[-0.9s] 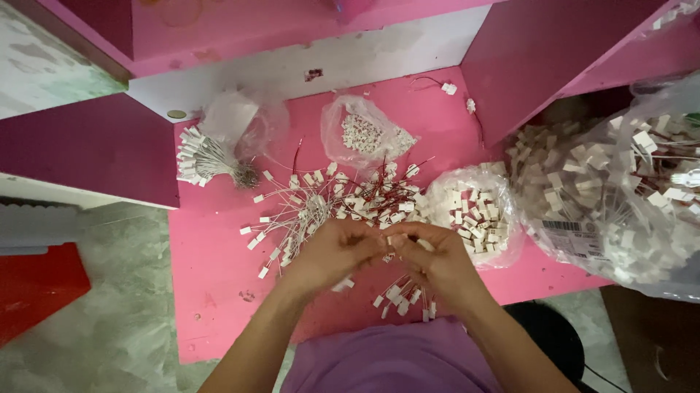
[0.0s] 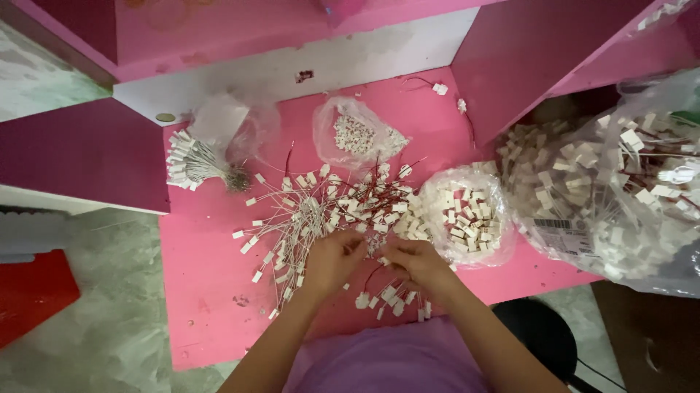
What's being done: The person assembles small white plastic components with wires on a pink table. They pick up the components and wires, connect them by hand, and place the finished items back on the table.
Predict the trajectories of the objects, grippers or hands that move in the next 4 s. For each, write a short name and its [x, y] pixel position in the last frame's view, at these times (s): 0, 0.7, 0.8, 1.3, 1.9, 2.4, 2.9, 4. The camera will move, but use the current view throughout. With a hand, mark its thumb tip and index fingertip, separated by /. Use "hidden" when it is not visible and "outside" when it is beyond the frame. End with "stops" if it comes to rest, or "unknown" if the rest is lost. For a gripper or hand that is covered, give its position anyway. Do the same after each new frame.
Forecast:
white connector with red wire: [384, 261] [389, 237] [390, 240] [390, 257] [415, 268] [396, 265] [377, 274] [387, 275]
white connector with white wire: [346, 286] [346, 286] [346, 286] [346, 286] [346, 286] [343, 282] [356, 255] [365, 256]
left hand: [360, 246]/[361, 241] [383, 252]/[381, 236] [386, 251]/[383, 233] [380, 260]/[383, 246] [276, 259]/[272, 252] [332, 281]/[335, 267] [335, 260]/[329, 248] [357, 243]/[362, 240]
right hand: [388, 248]/[385, 256] [398, 230]/[397, 233] [399, 231]/[399, 236] [393, 248]/[397, 258] [415, 257]/[416, 265] [395, 251]/[393, 259] [368, 263]/[362, 265] [374, 254]/[371, 261]

